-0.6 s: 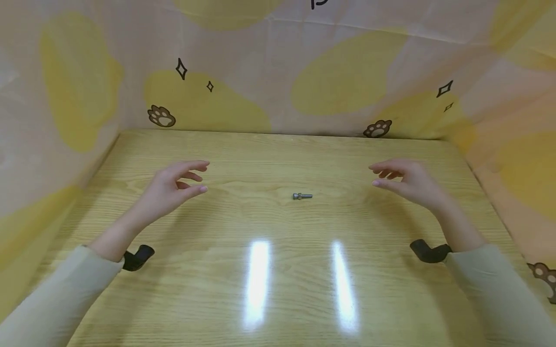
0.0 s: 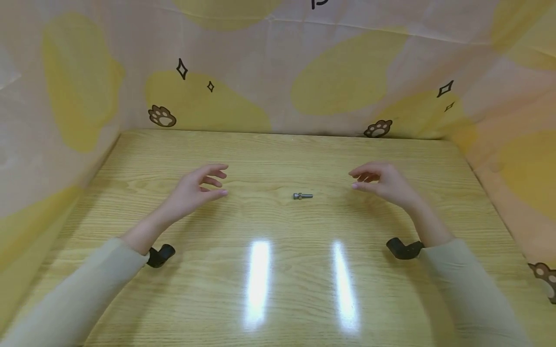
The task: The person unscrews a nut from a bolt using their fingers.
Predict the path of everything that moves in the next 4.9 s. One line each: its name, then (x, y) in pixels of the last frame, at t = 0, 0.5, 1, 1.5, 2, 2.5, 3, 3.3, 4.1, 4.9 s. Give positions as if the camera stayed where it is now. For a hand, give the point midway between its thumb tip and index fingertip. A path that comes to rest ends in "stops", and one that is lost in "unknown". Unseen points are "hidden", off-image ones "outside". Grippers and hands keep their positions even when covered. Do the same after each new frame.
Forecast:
left hand: (225, 179) (248, 187) (264, 193) (285, 195) (295, 198) (294, 198) (296, 193) stops
right hand: (349, 181) (332, 185) (315, 189) (303, 192) (298, 196) (294, 199) (297, 194) (299, 191) stops

